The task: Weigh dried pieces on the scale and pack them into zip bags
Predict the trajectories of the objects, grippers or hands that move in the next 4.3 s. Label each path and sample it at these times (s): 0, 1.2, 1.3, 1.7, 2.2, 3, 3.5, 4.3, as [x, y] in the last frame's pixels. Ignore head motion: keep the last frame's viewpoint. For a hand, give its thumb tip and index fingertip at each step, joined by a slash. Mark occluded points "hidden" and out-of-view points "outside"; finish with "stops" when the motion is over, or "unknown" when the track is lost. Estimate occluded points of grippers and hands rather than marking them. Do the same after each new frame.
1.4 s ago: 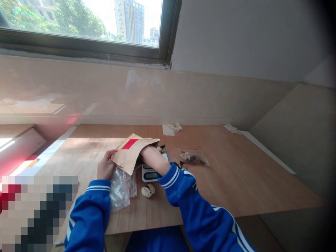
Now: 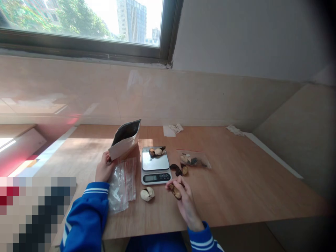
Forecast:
kraft paper pouch with red label: [125, 142] [124, 140] [123, 140] [117, 137] [118, 137] [114, 136] stops
round brown dried peel: [176, 191] [174, 172] [174, 170] [177, 185] [167, 183] [169, 169] [165, 163] [161, 162]
left hand: [118, 159]/[113, 152] [117, 159]/[113, 153] [117, 159]/[113, 152] [116, 158]/[110, 153] [115, 159]/[111, 153] [105, 157]/[96, 150] [104, 157]/[97, 151] [110, 165]/[110, 162]
right hand: [175, 181]/[177, 188] [158, 164]/[161, 155] [170, 166]/[169, 161] [172, 182]/[168, 177] [167, 173]/[162, 171] [173, 168]/[173, 162] [171, 160]/[169, 157] [175, 164]/[172, 161]

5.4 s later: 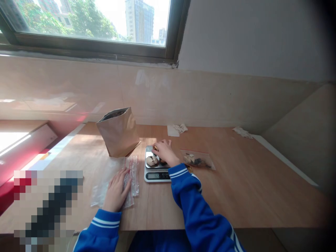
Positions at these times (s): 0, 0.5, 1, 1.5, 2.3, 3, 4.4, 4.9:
kraft paper pouch with red label: [119, 132] [119, 132] [119, 132] [119, 132] [118, 131] [127, 138] [136, 156] [134, 155]
small orange-brown dried peel: [155, 148] [193, 158] [197, 171] stops
left hand: [130, 180]/[130, 170] [130, 180]/[130, 170] [131, 179]/[130, 169] [129, 178]/[129, 168] [121, 151]/[100, 142] [123, 154]/[116, 149] [120, 156]/[120, 150] [120, 156]/[120, 150]
right hand: [153, 141]/[153, 144] [192, 161]/[193, 155] [199, 177]/[198, 168] [200, 177]/[198, 168] [200, 176]/[199, 166] [190, 178]/[190, 167] unknown

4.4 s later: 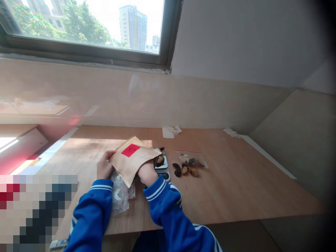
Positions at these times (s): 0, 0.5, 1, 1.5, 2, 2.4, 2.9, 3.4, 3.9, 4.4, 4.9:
kraft paper pouch with red label: [132, 158] [130, 157] [114, 134] [119, 136] stops
small orange-brown dried peel: [194, 172] [194, 172] [194, 172] [194, 172] [194, 172] [194, 172] [194, 172] [194, 172] [194, 172] [195, 170] [182, 163]
round brown dried peel: [160, 160] [160, 160] [160, 160] [160, 160] [160, 160] [160, 160] [160, 160] [160, 160] [173, 158] stops
narrow dark and tan dried peel: hidden [139, 166] [155, 168] [149, 154] stops
curved blackish dried peel: [177, 169] [177, 169] [177, 169] [177, 169] [177, 169] [177, 168] [180, 169] [185, 172] stops
left hand: [117, 159]/[116, 153] [116, 159]/[116, 153] [117, 155]/[114, 155] [118, 155]/[114, 154] [111, 153]/[105, 148] [99, 162]/[101, 161] [120, 176]/[118, 172] [119, 174]/[119, 169] [123, 177]/[124, 173] stops

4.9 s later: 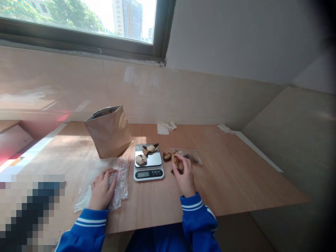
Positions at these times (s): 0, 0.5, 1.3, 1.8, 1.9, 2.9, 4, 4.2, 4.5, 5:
large round pale dried peel: [141, 160] [141, 160] [141, 160] [141, 160] [141, 160] [141, 160] [141, 160] [141, 160] [141, 162] [135, 153]
small orange-brown dried peel: [176, 160] [154, 159] [154, 159] [154, 159] [154, 159] [154, 159] [150, 153] [129, 159] [120, 166] [121, 166]
curved blackish dried peel: [177, 171] [177, 171] [179, 173] [176, 174] [176, 173] [183, 176] stops
clear zip bag with red seal: [107, 185] [107, 185] [107, 185] [107, 185] [109, 183] [115, 177] [118, 165] [117, 165] [110, 168] [112, 166]
left hand: [115, 176]/[116, 172] [115, 177]/[116, 172] [115, 176]/[116, 172] [116, 177]/[117, 173] [116, 177]/[116, 175] [129, 183]/[129, 171] [112, 164]/[112, 157] [113, 166]/[113, 158] [113, 168]/[113, 161] [115, 170]/[115, 162]
right hand: [175, 164]/[176, 156] [172, 170]/[170, 165] [179, 176]/[177, 170] [176, 176]/[173, 169] [177, 175]/[174, 169] [129, 177]/[126, 179] [149, 157]/[152, 151] [141, 152]/[139, 149] [142, 165]/[140, 157] [140, 156]/[140, 150]

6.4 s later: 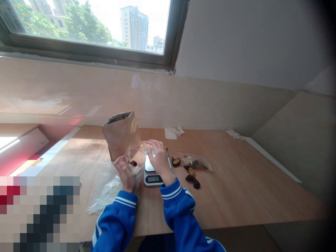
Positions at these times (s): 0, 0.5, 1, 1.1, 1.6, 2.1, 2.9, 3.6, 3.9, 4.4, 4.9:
large round pale dried peel: [135, 171] [135, 172] [136, 172] [136, 172] [154, 180] [165, 192] [166, 200] [165, 196] [166, 196] [168, 195] [168, 193]
pale dried peel with dark tip: hidden [157, 147] [136, 159] [131, 161] [141, 173] [148, 186] [147, 196] [149, 193] [150, 193] stops
narrow dark and tan dried peel: [149, 147] [144, 153] [139, 160] [138, 161] hidden hidden hidden hidden hidden hidden hidden
clear zip bag with red seal: [134, 164] [134, 164] [134, 165] [134, 165] [146, 175] [157, 189] [156, 197] [157, 194] stops
right hand: [149, 150]/[145, 144] [154, 152]/[154, 146] [150, 170]/[153, 162] [143, 177]/[152, 165] [162, 179]/[155, 168] [179, 183]/[165, 177] [183, 185]/[172, 176] [177, 185]/[170, 181] [179, 186]/[172, 183] [183, 187]/[175, 183] [182, 187]/[176, 181]

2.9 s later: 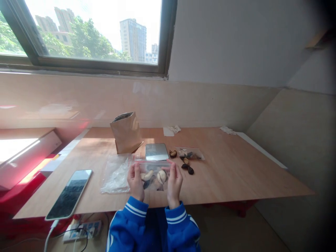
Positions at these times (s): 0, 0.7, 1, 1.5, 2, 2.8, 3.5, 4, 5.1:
left hand: [137, 165]/[141, 165] [141, 167]/[144, 164] [141, 167]/[142, 167] [143, 168]/[144, 167] [142, 168]/[142, 168] [144, 169]/[144, 168] [145, 170]/[145, 169] [149, 170]/[149, 169] [150, 171]/[151, 169]
right hand: [174, 164]/[167, 161] [172, 169]/[167, 167] [173, 169]/[169, 170] [176, 170]/[171, 169] [175, 169]/[171, 167] [177, 170]/[173, 169] [173, 170]/[173, 170] [171, 170]/[172, 166] [169, 172]/[167, 170]

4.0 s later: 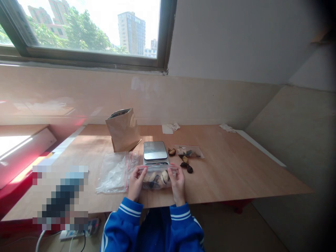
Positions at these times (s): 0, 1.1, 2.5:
right hand: [170, 169]/[171, 165] [168, 170]/[166, 168] [166, 171]/[164, 170]

